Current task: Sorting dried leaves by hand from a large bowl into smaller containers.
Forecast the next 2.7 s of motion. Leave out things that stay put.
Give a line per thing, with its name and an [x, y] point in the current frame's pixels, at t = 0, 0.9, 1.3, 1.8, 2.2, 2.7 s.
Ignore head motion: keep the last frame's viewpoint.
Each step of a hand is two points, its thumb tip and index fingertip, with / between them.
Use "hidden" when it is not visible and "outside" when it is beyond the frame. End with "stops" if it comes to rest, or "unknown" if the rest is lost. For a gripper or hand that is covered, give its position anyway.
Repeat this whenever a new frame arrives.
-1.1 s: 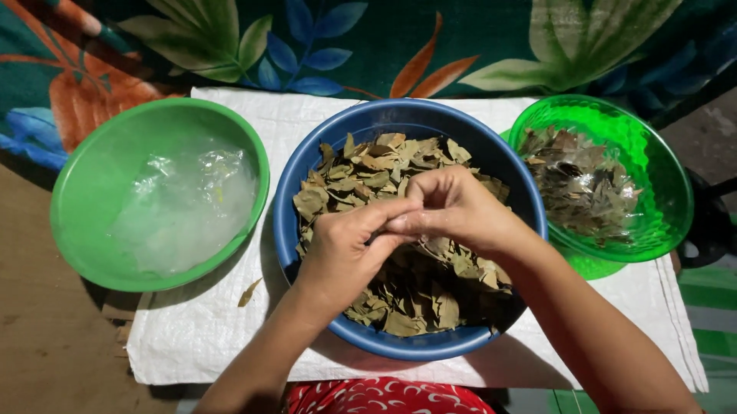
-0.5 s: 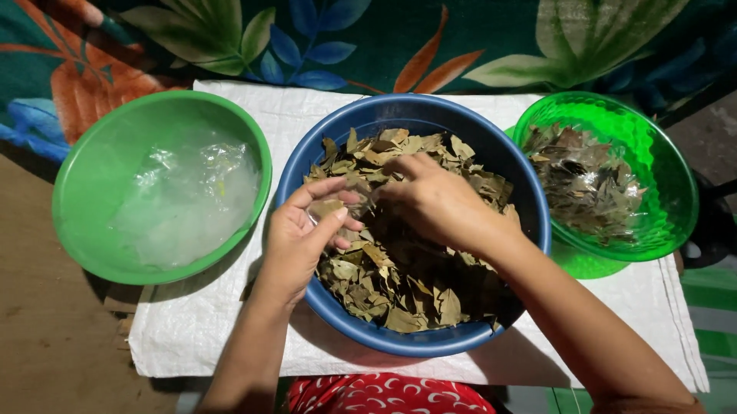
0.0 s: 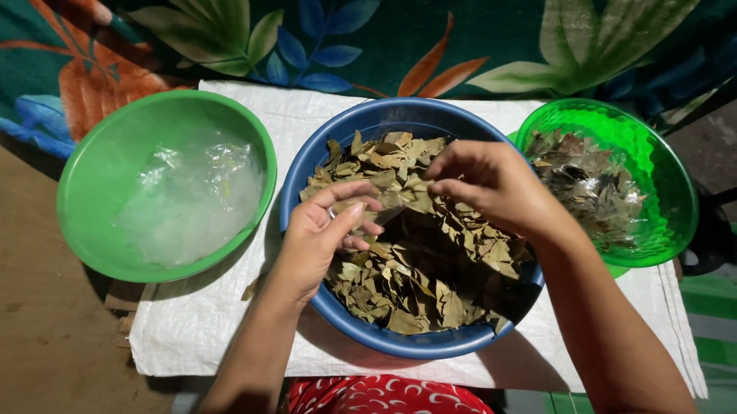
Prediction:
small clear plastic bag: [371, 212] [411, 209] [405, 213] [389, 199] stops
small bunch of dried leaves: hidden [433, 174] [424, 187] [461, 152] [452, 153] [420, 185]
left hand: [361, 205]/[369, 181] [405, 215]/[415, 195] [401, 215]/[409, 190] [384, 200]/[381, 179] [380, 190]/[382, 178] [385, 195]/[386, 179]
right hand: [430, 193]/[425, 181] [442, 188]/[445, 182] [424, 196]/[427, 171] [471, 157]/[481, 149] [462, 159]/[477, 151] [431, 186]/[436, 183]

